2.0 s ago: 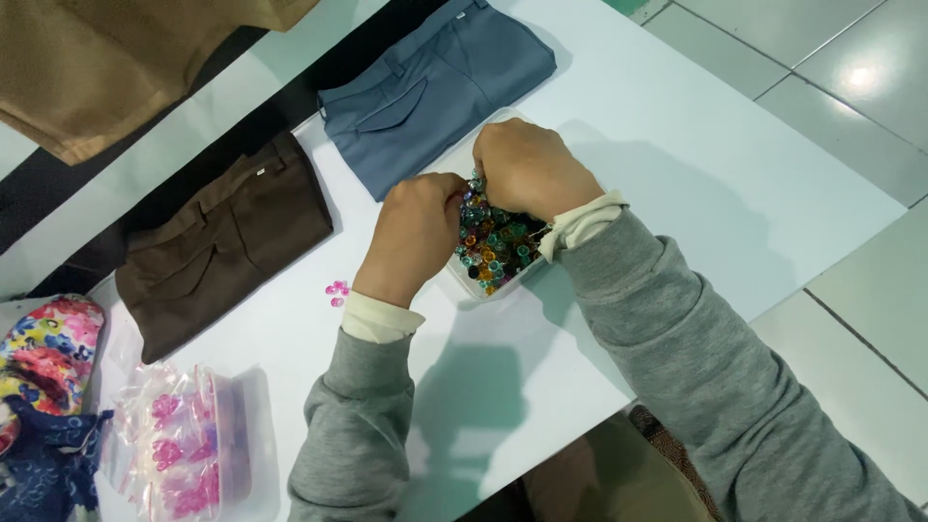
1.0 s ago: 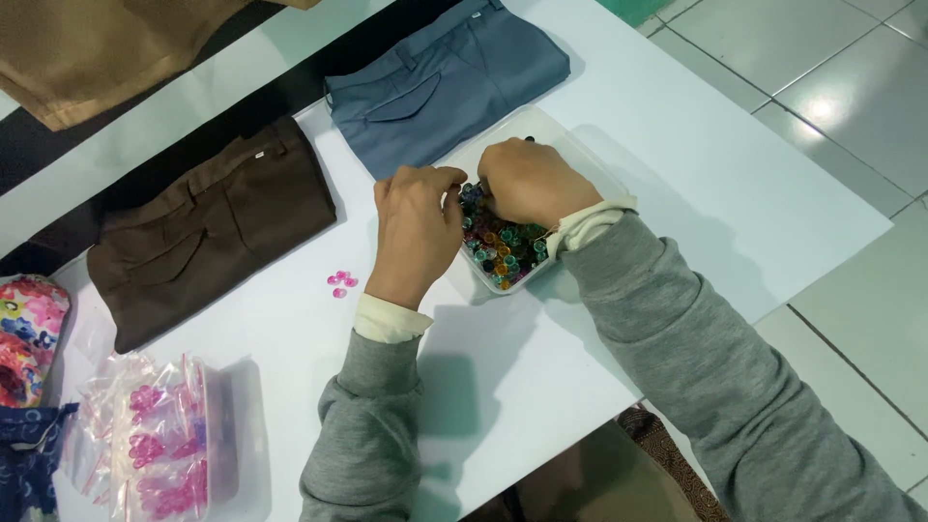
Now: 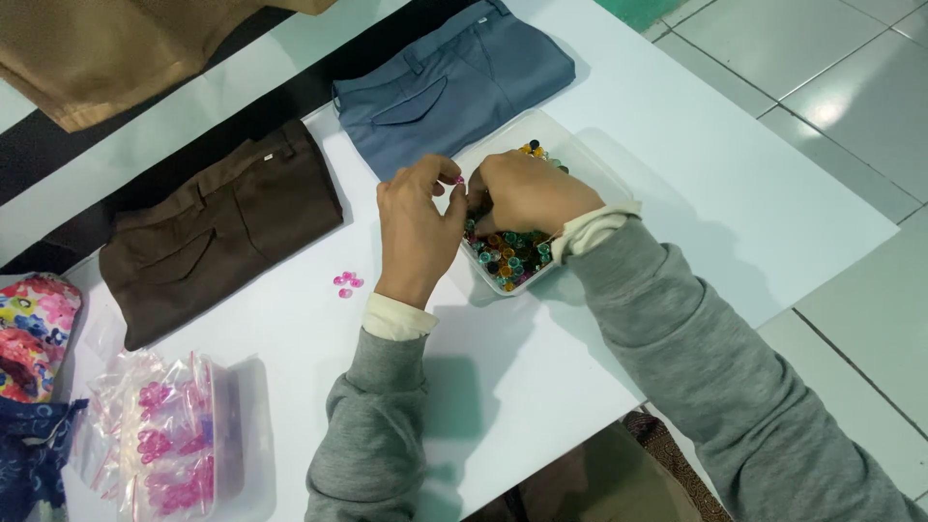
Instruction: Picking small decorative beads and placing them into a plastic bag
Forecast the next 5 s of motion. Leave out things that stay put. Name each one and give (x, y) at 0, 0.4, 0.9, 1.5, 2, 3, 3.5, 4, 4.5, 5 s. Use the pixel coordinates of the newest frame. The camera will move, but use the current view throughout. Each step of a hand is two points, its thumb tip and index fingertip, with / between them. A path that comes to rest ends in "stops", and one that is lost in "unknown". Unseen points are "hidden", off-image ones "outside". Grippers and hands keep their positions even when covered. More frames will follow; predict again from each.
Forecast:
pink bead: (458, 181) (454, 174) hidden hidden hidden (349, 311) (351, 307) stops
left hand: (460, 191)/(461, 178) (457, 183)/(462, 175) (430, 202)/(430, 189) (347, 314)/(347, 304) (333, 322)/(339, 311) (340, 315)/(337, 312) (347, 322)/(342, 315) (471, 263)/(475, 248) (540, 235)/(529, 210) (492, 224)/(499, 208)
right hand: (472, 225)/(484, 212) (477, 169)/(477, 181) (436, 191)/(436, 191) (360, 314)/(348, 304) (362, 308)/(357, 302) (368, 303)/(360, 299) (338, 339)/(349, 334) (562, 187)/(583, 206) (536, 145)/(523, 139) (548, 188)/(545, 190)

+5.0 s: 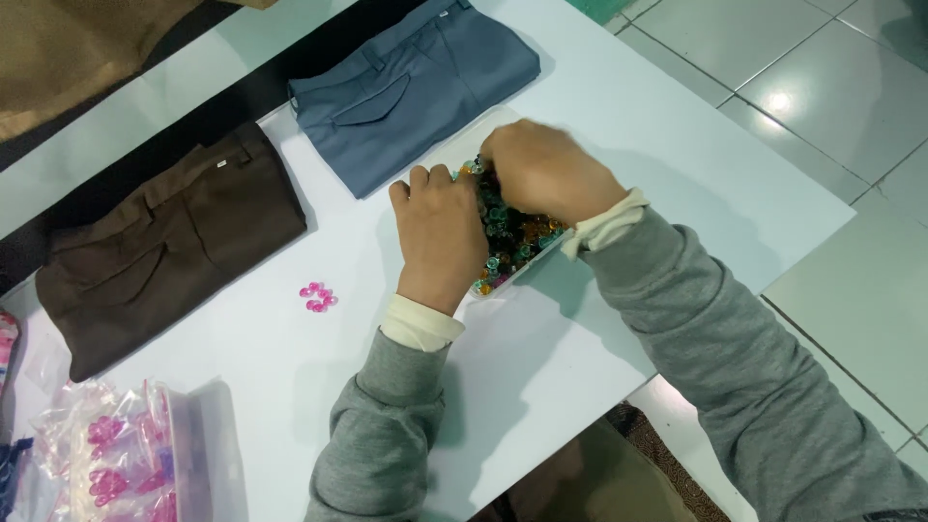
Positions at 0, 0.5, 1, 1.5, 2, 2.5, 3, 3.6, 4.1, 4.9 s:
pink bead: hidden hidden hidden hidden hidden hidden hidden (454, 166) (444, 162) (432, 169)
left hand: (457, 217)/(463, 200) (462, 222)/(470, 213) (449, 227)/(453, 227) (448, 227)/(453, 223) (460, 204)/(458, 176) (458, 189)/(459, 177) (456, 197)/(458, 182) (450, 173)/(456, 156) (441, 171)/(455, 150) (426, 169)/(438, 155)
right hand: (512, 177)/(508, 179) (500, 182)/(501, 190) (507, 196)/(509, 195) (513, 176)/(514, 182) (489, 179)/(453, 151) (488, 169)/(459, 139) (503, 207)/(496, 200) (496, 186)/(488, 190) (489, 192)/(502, 191) (493, 169)/(480, 170)

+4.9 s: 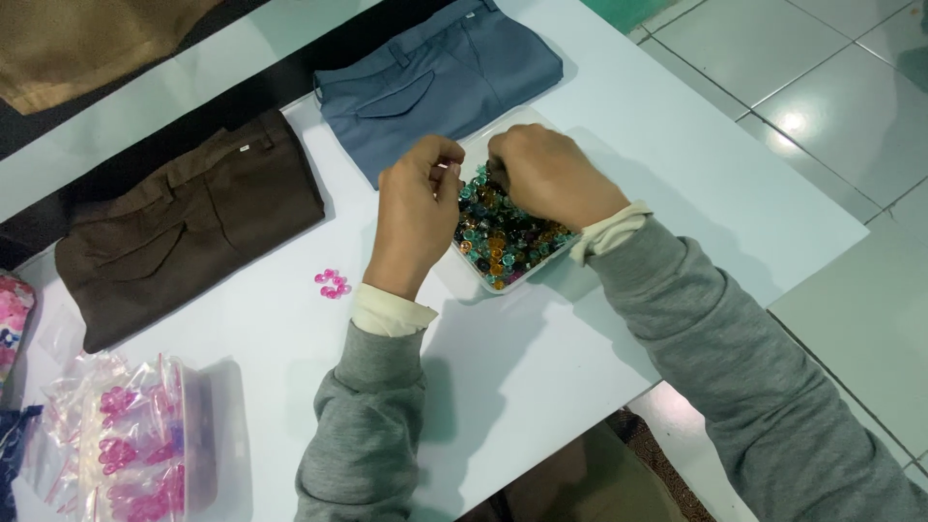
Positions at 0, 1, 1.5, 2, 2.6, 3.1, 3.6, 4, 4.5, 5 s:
pink bead: (454, 168) hidden hidden hidden (341, 307) stops
left hand: (450, 167)/(462, 154) (322, 307)/(316, 294) (327, 319)/(328, 311) (329, 317)/(330, 307) (327, 328)/(323, 298) (324, 324)/(320, 298) (320, 321)/(307, 289) (320, 315)/(314, 331) (338, 325)/(331, 331) (151, 354)/(98, 336)
right hand: (515, 171)/(501, 172) (377, 242)/(366, 233) (343, 304)/(337, 302) (343, 303)/(341, 297) (348, 302)/(331, 289) (352, 296)/(331, 284) (354, 295)/(331, 274) (360, 296)/(350, 281) (358, 307)/(348, 293) (248, 374)/(242, 365)

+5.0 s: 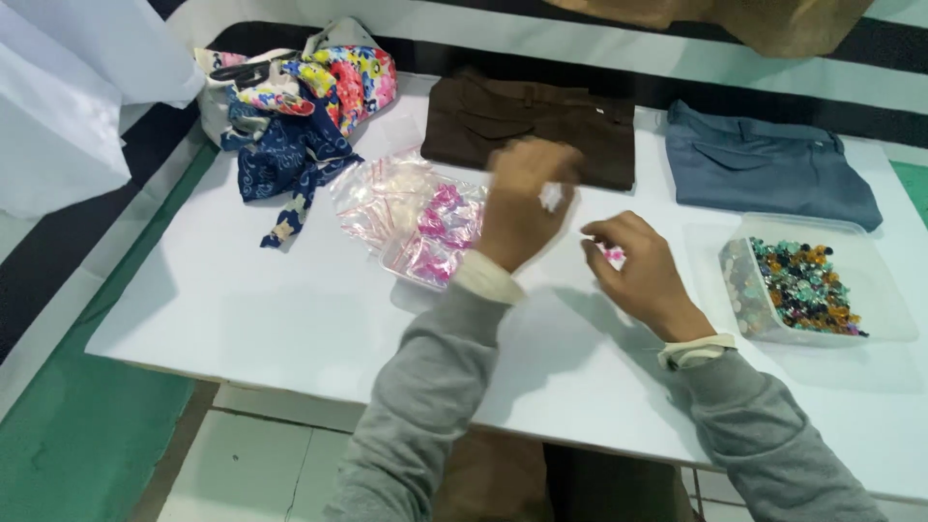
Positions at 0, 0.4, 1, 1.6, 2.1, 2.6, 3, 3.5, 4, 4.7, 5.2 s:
small clear zip bag: hidden hidden (395, 165) (541, 115) (620, 151) (613, 173) (612, 173) (607, 186) (584, 184) (578, 197) (583, 188)
left hand: (572, 185)/(578, 152) (396, 191)/(406, 166) (384, 159)/(385, 157) (539, 124)/(546, 120) (630, 180)/(631, 175) (626, 191)/(624, 196) (610, 203)/(606, 203) (599, 196)/(611, 186) (569, 193)/(584, 180) (580, 195)/(593, 197) (578, 188)/(596, 183)
right hand: (583, 243)/(584, 235) (422, 153)/(425, 145) (400, 153)/(396, 159) (556, 140)/(548, 135) (625, 190)/(632, 167) (643, 189)/(633, 180) (632, 192)/(633, 189) (624, 197)/(614, 202) (604, 199)/(606, 216) (589, 213)/(584, 218) (600, 223)/(587, 216)

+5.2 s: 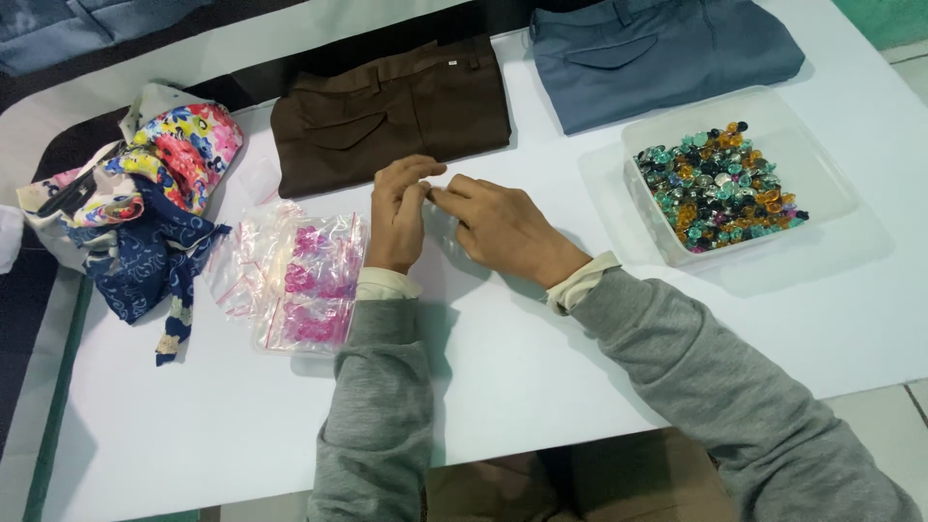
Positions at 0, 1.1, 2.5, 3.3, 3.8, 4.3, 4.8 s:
small clear zip bag: (428, 186) (462, 184) (465, 178) (459, 171) (467, 174) (479, 173) (418, 161)
left hand: (423, 188)/(445, 170) (483, 204)/(465, 161) (488, 190)/(463, 159) (483, 181)/(455, 154) (486, 188)/(461, 159) (496, 189)/(472, 159) (438, 164)/(414, 144)
right hand: (460, 220)/(443, 217) (481, 196)/(458, 178) (485, 149)/(477, 136) (516, 211)/(497, 217) (511, 196)/(502, 186) (503, 148)/(485, 139) (476, 176)/(459, 167)

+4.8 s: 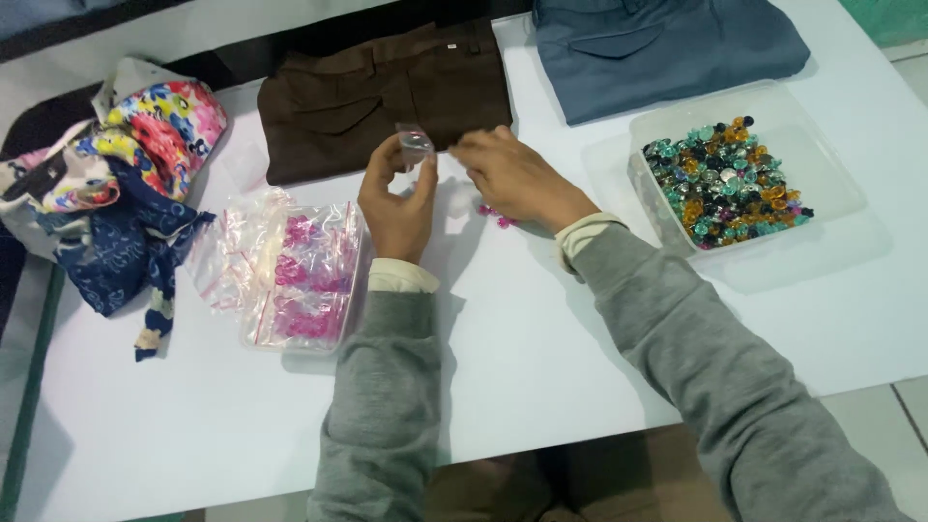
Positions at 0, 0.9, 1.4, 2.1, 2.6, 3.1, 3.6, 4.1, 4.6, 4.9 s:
small clear zip bag: (413, 152) (463, 171) (430, 158) (472, 171) (468, 170) (437, 167) (459, 187) (461, 188) (472, 181) (480, 183)
pink bead: (513, 221) (513, 221) (513, 221) (513, 221) (507, 216) (500, 211) (481, 156) hidden hidden hidden
left hand: (435, 156)/(409, 135) (492, 182)/(465, 146) (446, 168)/(420, 136) (487, 185)/(469, 146) (499, 181)/(474, 142) (457, 171)/(432, 137) (487, 178)/(468, 167) (484, 176)/(471, 164) (502, 182)/(481, 142) (495, 177)/(496, 151)
right hand: (473, 169)/(455, 159) (480, 158)/(465, 143) (479, 208)/(473, 184) (480, 148)/(478, 129) (477, 156)/(464, 141) (501, 229)/(492, 214) (482, 162)/(476, 146) (463, 173)/(455, 166) (501, 183)/(488, 188) (503, 170)/(503, 176)

